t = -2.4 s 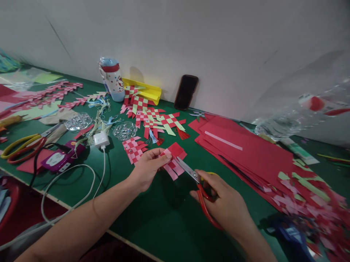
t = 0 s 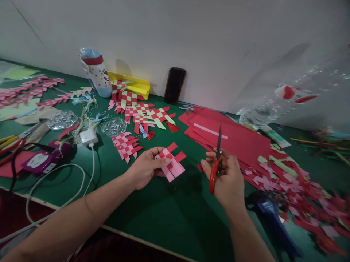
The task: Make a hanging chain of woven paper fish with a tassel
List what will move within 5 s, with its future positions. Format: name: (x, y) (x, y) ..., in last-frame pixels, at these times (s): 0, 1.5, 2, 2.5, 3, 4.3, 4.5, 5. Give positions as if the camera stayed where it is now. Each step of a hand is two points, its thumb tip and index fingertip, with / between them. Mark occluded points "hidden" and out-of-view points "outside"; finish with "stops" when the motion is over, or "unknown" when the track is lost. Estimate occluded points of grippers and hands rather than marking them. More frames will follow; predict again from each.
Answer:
red and pink woven paper fish: (171, 162) (156, 146) (156, 147) (156, 147) (156, 147) (153, 147) (153, 147) (157, 148)
scissors with red and yellow handles: (216, 162) (188, 173) (186, 173) (185, 173) (185, 172) (185, 173) (186, 172) (199, 163)
left hand: (173, 158)/(169, 155) (158, 143)/(151, 139) (159, 144)/(153, 140) (159, 145)/(155, 139) (159, 145)/(154, 140) (161, 145)/(157, 140) (159, 144)/(155, 140) (160, 149)/(154, 141)
right hand: (202, 161)/(213, 152) (182, 179)/(183, 166) (179, 179)/(181, 165) (179, 179)/(180, 166) (179, 179)/(179, 166) (177, 179)/(178, 166) (181, 177)/(181, 164) (193, 168)/(198, 154)

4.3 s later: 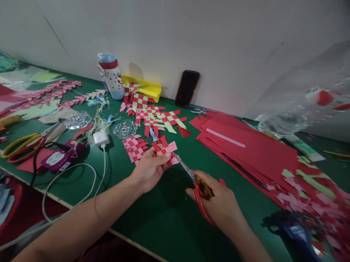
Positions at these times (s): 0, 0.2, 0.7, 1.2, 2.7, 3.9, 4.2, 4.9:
red and pink woven paper fish: (165, 153) (165, 153) (168, 154) (180, 173) (144, 190) (147, 198) (150, 197) (149, 193)
scissors with red and yellow handles: (197, 183) (198, 182) (213, 172) (217, 175) (222, 186) (222, 186) (222, 186) (218, 182)
left hand: (174, 152)/(169, 146) (172, 150)/(166, 145) (172, 156)/(165, 147) (182, 177)/(177, 150) (143, 186)/(148, 175) (149, 198)/(149, 172) (151, 195)/(150, 170) (151, 185)/(152, 184)
right hand: (189, 189)/(190, 174) (192, 187)/(193, 172) (206, 178)/(212, 162) (216, 184)/(218, 169) (172, 157)/(170, 147) (199, 198)/(196, 199) outside/(333, 212) (219, 190)/(228, 176)

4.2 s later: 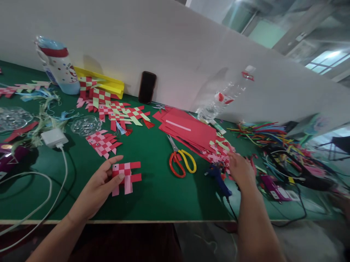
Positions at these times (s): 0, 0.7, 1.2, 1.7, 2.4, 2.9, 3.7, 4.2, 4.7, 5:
red and pink woven paper fish: (125, 177) (124, 172) (133, 153) (132, 147) (134, 148) (135, 148) (134, 148) (137, 144) (128, 136) (129, 138)
scissors with red and yellow handles: (178, 154) (175, 153) (201, 146) (162, 155) (161, 157) (160, 157) (160, 157) (164, 154) (163, 156) (161, 158)
left hand: (126, 172)/(122, 157) (125, 164)/(125, 165) (140, 144)/(140, 142) (138, 139)/(140, 137) (140, 140)/(141, 138) (140, 140)/(142, 139) (141, 140)/(142, 139) (142, 144)/(140, 147) (138, 140)/(132, 138) (138, 141)/(135, 138)
right hand: (232, 156)/(227, 155) (177, 161)/(182, 151) (193, 154)/(194, 137) (158, 166)/(159, 150) (157, 168)/(158, 151) (156, 169)/(157, 151) (157, 168)/(157, 154) (160, 164)/(161, 152) (159, 167)/(161, 152) (158, 171)/(158, 155)

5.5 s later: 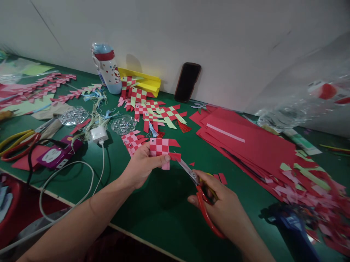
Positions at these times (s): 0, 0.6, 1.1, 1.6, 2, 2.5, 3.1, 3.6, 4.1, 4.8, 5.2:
red and pink woven paper fish: (161, 150) (161, 150) (161, 150) (161, 149) (163, 150) (163, 154) (169, 153) (164, 156) (168, 159) (171, 198) (168, 206)
scissors with red and yellow handles: (199, 186) (199, 186) (200, 185) (208, 179) (209, 178) (206, 174) (215, 173) (210, 179) (205, 173) (209, 196) (209, 196)
left hand: (172, 156)/(169, 150) (172, 155)/(169, 150) (170, 154)/(168, 150) (166, 148)/(163, 148) (169, 152)/(165, 149) (170, 155)/(167, 150) (170, 154)/(166, 150) (170, 154)/(163, 152) (172, 154)/(169, 154) (180, 200)/(176, 193) (179, 205)/(177, 188)
right hand: (190, 194)/(192, 172) (190, 195)/(191, 172) (193, 193)/(193, 173) (198, 184)/(202, 168) (199, 183)/(203, 166) (203, 181)/(205, 163) (204, 180)/(213, 160) (198, 188)/(202, 167) (206, 182)/(205, 167) (189, 210)/(195, 203) (186, 215)/(194, 200)

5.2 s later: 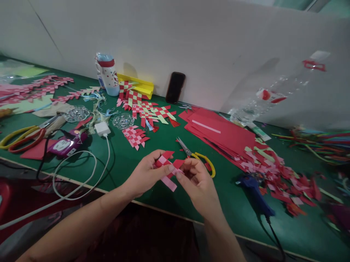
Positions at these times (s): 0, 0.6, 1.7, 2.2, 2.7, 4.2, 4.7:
red and pink woven paper fish: (167, 168) (159, 149) (152, 129) (155, 131) stops
scissors with red and yellow handles: (194, 157) (191, 157) (182, 161) (182, 162) (181, 161) (183, 162) (189, 163)
left hand: (174, 164)/(172, 158) (167, 151)/(166, 155) (161, 134)/(158, 132) (165, 136)/(163, 133) (166, 135)/(163, 133) (164, 134)/(160, 135) (161, 137)/(158, 134)
right hand: (179, 171)/(184, 164) (195, 166)/(196, 157) (178, 170)/(177, 154) (176, 171)/(176, 155) (176, 172)/(176, 154) (177, 170)/(177, 155) (183, 172)/(182, 157)

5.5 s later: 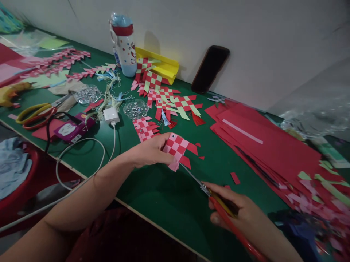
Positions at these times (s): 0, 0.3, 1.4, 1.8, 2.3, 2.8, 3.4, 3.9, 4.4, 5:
red and pink woven paper fish: (178, 149) (178, 151) (178, 153) (175, 141) (181, 149) (183, 158) (181, 156) (180, 153) (190, 171) (193, 167)
scissors with red and yellow handles: (212, 196) (211, 197) (212, 199) (218, 175) stops
left hand: (177, 163)/(182, 149) (175, 165)/(181, 155) (175, 166)/(183, 156) (179, 151)/(178, 141) (189, 162)/(187, 147) (192, 167)/(191, 152) (191, 166)/(187, 148) (187, 156)/(183, 148) (187, 172)/(192, 177) (181, 170)/(185, 131)
right hand: (211, 214)/(198, 186) (213, 217)/(197, 188) (217, 221)/(198, 189) (216, 186)/(217, 166) (192, 174)/(191, 168) (192, 172)/(190, 176) (194, 175)/(197, 183) (217, 169)/(214, 160) (215, 186)/(191, 175) (201, 171)/(197, 177)

